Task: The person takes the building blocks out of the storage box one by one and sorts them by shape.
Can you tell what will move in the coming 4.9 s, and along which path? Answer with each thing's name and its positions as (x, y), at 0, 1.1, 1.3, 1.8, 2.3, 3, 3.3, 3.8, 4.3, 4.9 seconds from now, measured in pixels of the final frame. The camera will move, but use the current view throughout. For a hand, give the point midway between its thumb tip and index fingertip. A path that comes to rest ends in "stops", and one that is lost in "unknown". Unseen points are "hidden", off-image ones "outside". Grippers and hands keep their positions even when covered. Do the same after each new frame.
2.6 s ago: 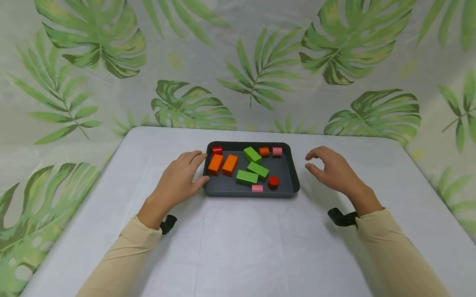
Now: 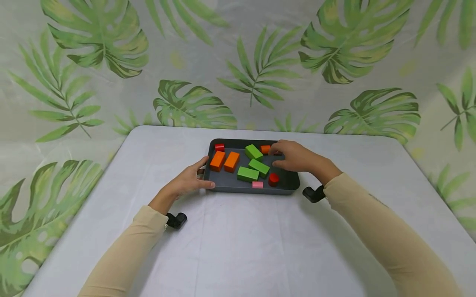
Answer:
green rectangular block: (259, 167) (256, 170) (255, 170) (257, 168) (277, 151) (308, 145) (307, 147) (302, 151) (299, 155) (299, 155)
right hand: (273, 160) (258, 169) (257, 169) (258, 167) (278, 151) (308, 143) (308, 145) (303, 150) (302, 153) (301, 154)

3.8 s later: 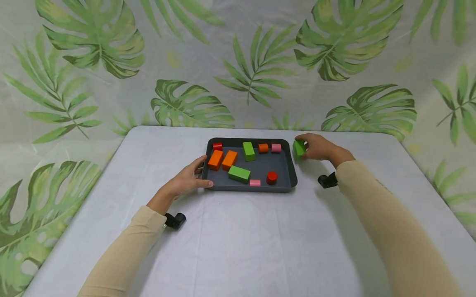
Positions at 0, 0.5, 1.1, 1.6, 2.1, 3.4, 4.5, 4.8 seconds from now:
right hand: (300, 148) (299, 151) (299, 152) (298, 151) (296, 140) (271, 148) (249, 152) (250, 152)

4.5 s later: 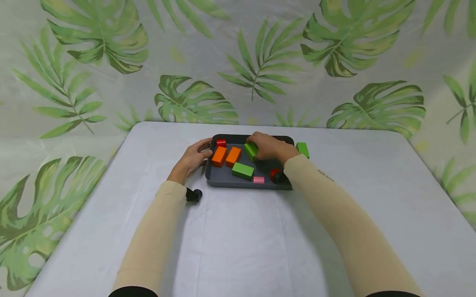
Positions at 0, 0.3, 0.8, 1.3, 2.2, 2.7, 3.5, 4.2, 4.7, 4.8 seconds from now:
green rectangular block: (251, 150) (252, 150) (277, 138) (303, 141) (320, 150) stops
right hand: (253, 150) (254, 149) (277, 137) (303, 140) (321, 149) (318, 150) (318, 146) (288, 141) (252, 160) (249, 163)

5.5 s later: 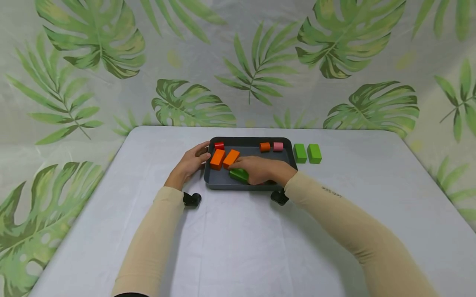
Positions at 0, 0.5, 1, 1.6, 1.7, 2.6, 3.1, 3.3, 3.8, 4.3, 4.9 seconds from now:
green rectangular block: (239, 174) (239, 175) (238, 173) (264, 157) (269, 155) (336, 148) (332, 148) (330, 150) (329, 152) stops
right hand: (243, 173) (242, 173) (240, 172) (263, 156) (267, 155) (337, 148) (334, 149) stops

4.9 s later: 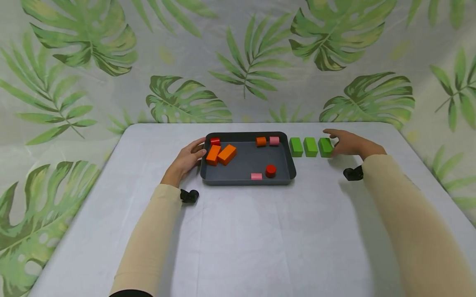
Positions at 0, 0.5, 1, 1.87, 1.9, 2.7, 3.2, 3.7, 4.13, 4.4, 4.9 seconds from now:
orange rectangular block: (227, 154) (227, 154) (227, 154) (227, 154) (227, 154) (227, 154) (224, 155) (224, 154) (232, 151) (240, 149) (267, 147)
right hand: (328, 145) (325, 134) (300, 129) (252, 140) (250, 140) (231, 146) (227, 153) (226, 154) (233, 150) (239, 149) (267, 146)

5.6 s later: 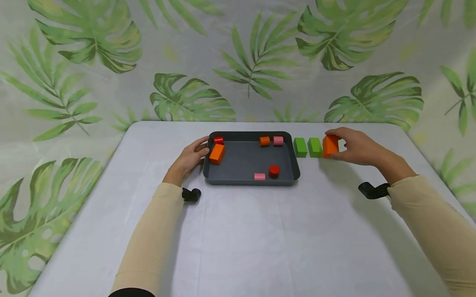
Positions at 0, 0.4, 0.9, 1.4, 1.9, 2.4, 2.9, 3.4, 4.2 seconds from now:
orange rectangular block: (330, 146) (340, 148) (351, 145) (346, 148) stops
right hand: (329, 146) (340, 148) (351, 145) (347, 147) (348, 148) (348, 148) (348, 139) (322, 129) (263, 137)

